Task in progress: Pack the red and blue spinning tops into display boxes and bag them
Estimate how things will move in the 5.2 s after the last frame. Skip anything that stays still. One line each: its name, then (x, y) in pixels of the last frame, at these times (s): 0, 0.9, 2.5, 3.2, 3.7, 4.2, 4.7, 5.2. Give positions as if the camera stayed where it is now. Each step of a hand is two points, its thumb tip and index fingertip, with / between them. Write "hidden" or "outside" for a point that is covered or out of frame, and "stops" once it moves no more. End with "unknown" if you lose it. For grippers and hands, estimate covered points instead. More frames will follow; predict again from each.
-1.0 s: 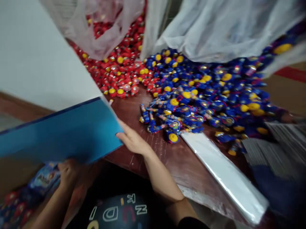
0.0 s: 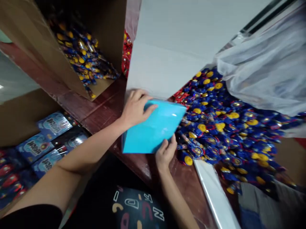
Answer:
white display box with blue base: (155, 99) (147, 98) (140, 86) stops
red spinning top: hidden hidden (171, 95) (174, 94) (177, 104) (158, 117) (152, 111) (133, 94)
blue tube handle with yellow cap: hidden hidden hidden (140, 107) (136, 110) (140, 118) (134, 112) hidden
left hand: (156, 105)/(151, 100) (138, 103)/(136, 100) (121, 75)/(117, 83) (147, 109)/(145, 102) (140, 113)/(140, 113) (142, 119)/(144, 117) (135, 117)/(136, 110) (138, 135)/(145, 131)
right hand: (164, 139)/(171, 132) (157, 134)/(158, 127) (158, 105)/(152, 100) (168, 98)/(170, 91) (172, 109)/(174, 98) (155, 124)/(154, 115) (156, 118)/(154, 100) (133, 97)/(128, 86)

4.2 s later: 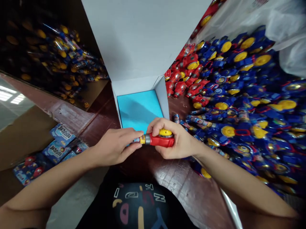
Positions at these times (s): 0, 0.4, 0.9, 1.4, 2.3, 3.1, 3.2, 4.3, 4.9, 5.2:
red spinning top: (162, 138) (153, 128) (130, 102) (121, 94) stops
red spinning top: hidden hidden hidden hidden (189, 103) (157, 129) (152, 114) (124, 108) stops
red spinning top: hidden hidden hidden hidden hidden hidden hidden hidden (187, 102) (166, 127)
blue tube handle with yellow cap: (137, 140) (130, 133) hidden hidden hidden hidden hidden hidden hidden hidden
blue tube handle with yellow cap: hidden hidden hidden hidden (109, 130) (129, 129) (130, 112) hidden hidden hidden
blue tube handle with yellow cap: hidden hidden hidden hidden hidden hidden hidden hidden (110, 108) (134, 141)
left hand: (140, 143)/(143, 136) (132, 138)/(133, 127) (142, 148)/(151, 141) (94, 101)/(97, 104) (119, 133)/(117, 122) (130, 145)/(121, 125) (137, 150)/(136, 134) (98, 81)/(93, 78) (124, 114)/(112, 97) (141, 147)/(143, 147)
right hand: (158, 148)/(155, 138) (158, 141)/(155, 112) (130, 106)/(122, 91) (178, 76)/(183, 65) (176, 110)/(182, 91) (145, 137)/(146, 129) (144, 119)/(141, 111) (178, 83)/(185, 71) (173, 107)/(180, 91) (151, 139)/(159, 122)

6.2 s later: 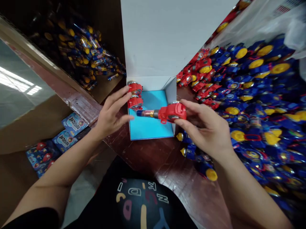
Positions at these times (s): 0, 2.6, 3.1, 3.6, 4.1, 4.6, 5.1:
red spinning top: (172, 113) (140, 121) stops
red spinning top: hidden outside (258, 204) (204, 179) (150, 154) (151, 148) (166, 148)
blue tube handle with yellow cap: hidden hidden hidden (117, 93) (128, 153) (134, 147) (146, 143)
right hand: (169, 124)/(169, 105) outside unknown

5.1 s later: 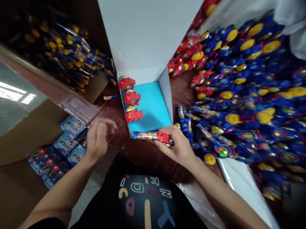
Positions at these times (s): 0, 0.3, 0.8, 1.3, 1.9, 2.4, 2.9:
red spinning top: (164, 137) (153, 152) (161, 150) (148, 146) (156, 155) (143, 144) (148, 140)
blue tube handle with yellow cap: (143, 135) (142, 155) (143, 146) (143, 145) (142, 143) hidden hidden
left hand: (107, 117)/(114, 117) (142, 154)/(140, 153) (141, 148)/(143, 140) (148, 148)/(149, 141) (140, 149)/(139, 134) unknown
right hand: (156, 140)/(158, 134) (156, 154)/(152, 151) (162, 145)/(154, 129) (158, 149)/(157, 140) (148, 162)/(149, 145) (142, 150)/(137, 140) (170, 105)/(172, 92)

